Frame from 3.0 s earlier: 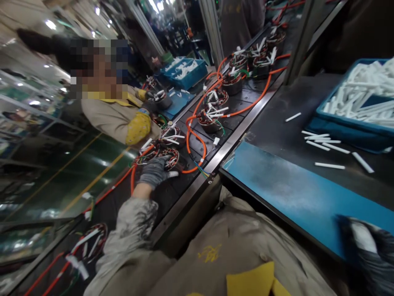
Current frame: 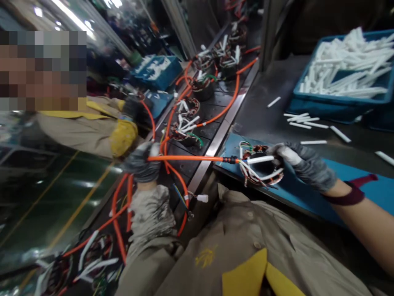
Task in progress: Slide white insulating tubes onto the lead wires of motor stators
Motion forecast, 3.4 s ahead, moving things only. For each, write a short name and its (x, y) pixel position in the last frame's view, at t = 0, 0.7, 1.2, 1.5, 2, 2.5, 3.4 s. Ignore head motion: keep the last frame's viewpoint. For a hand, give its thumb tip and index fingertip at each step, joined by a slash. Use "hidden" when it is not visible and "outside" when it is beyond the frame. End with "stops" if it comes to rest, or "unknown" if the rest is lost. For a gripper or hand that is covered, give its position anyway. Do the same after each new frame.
copper-wound stator with orange cable: (262, 166) (270, 164) (275, 163) (273, 162) (271, 162) (275, 164) (264, 154)
left hand: (164, 141)/(159, 140) (211, 131)/(208, 110) unknown
right hand: (276, 145)/(267, 153) (302, 149)/(289, 149) (297, 157)/(280, 153) (272, 158)/(270, 164) (276, 158)/(269, 163) (302, 165)/(298, 159) (308, 164)/(308, 153)

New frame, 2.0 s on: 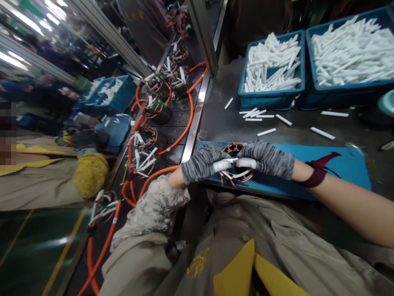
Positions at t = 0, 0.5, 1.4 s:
copper-wound stator with orange cable: (236, 164) (241, 163) (231, 157)
left hand: (231, 162)/(234, 162) (253, 163)/(247, 151) (247, 167)/(240, 141)
right hand: (236, 161)/(236, 164) (258, 160)/(257, 154) (264, 158)/(262, 147)

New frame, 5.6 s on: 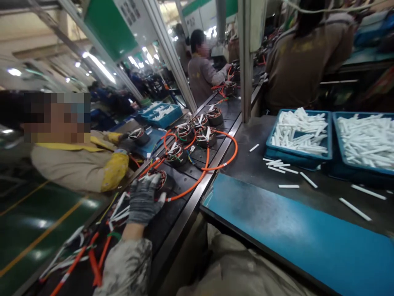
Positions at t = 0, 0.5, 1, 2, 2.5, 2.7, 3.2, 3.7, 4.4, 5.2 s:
copper-wound stator with orange cable: (155, 182) (158, 187) (246, 205) (259, 208) (259, 213) (259, 213) (259, 213) (255, 209) (258, 199) (257, 198)
white insulating tube: hidden hidden hidden hidden hidden hidden hidden hidden (308, 220) (290, 214)
left hand: (161, 188)/(155, 173) (170, 180)/(159, 179) (261, 202)/(254, 182) (265, 200)/(259, 195) (258, 205)/(252, 207) unknown

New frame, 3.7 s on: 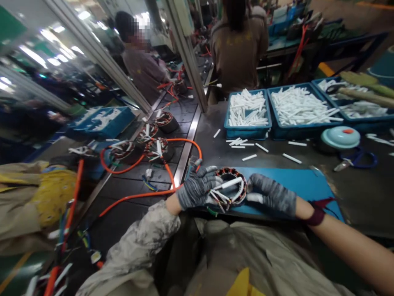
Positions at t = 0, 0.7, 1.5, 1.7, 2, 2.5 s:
copper-wound stator with orange cable: (228, 187) (227, 177) stops
white insulating tube: hidden (266, 180) (254, 180) (248, 179) (249, 179) (251, 175)
left hand: (218, 202)/(221, 189) (220, 196)/(226, 185) (221, 189)/(228, 180) (221, 189)/(231, 179) (222, 194)/(233, 184) (233, 199)/(231, 181)
right hand: (248, 194)/(247, 190) (262, 181)/(259, 177) (250, 183)/(242, 176) (247, 179)/(247, 188) (247, 176)/(244, 180) unknown

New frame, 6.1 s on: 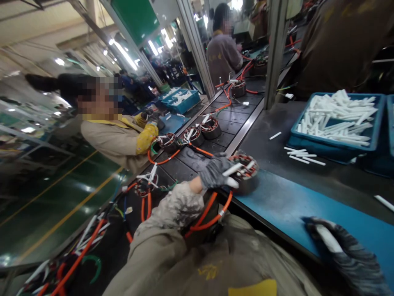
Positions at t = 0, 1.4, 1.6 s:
copper-wound stator with orange cable: (243, 173) (271, 197) (269, 197)
left hand: (245, 194)/(244, 181) (189, 150)/(183, 147) (187, 170)/(181, 162)
right hand: (317, 229)/(311, 223) (281, 184)/(271, 178) (275, 191)/(265, 183)

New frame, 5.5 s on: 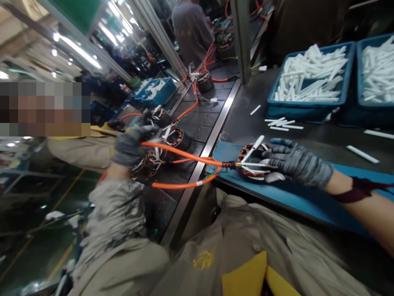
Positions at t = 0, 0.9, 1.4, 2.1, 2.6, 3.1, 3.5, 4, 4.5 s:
white insulating tube: (294, 127) (294, 127) (294, 127) (295, 128) (308, 133) (304, 153) (285, 161) (284, 156) (296, 159)
white insulating tube: (363, 155) (363, 155) (363, 155) (363, 155) (363, 155) (363, 155) (363, 155) (363, 155) (341, 159)
left hand: (154, 138)/(162, 132) (242, 169)/(248, 159) (257, 176)/(252, 162) (254, 171)/(256, 161) (254, 172)/(257, 163) (253, 175)/(260, 163) (256, 174)/(263, 165) (261, 171)/(269, 160) (259, 173)/(269, 165)
right hand: (263, 174)/(258, 166) (261, 168)/(260, 177) (278, 167)/(270, 180) (292, 132)/(293, 129) (307, 138)/(305, 132) (308, 158)/(301, 155) (285, 161)/(276, 164) (279, 164)/(267, 158) (331, 159)/(331, 157)

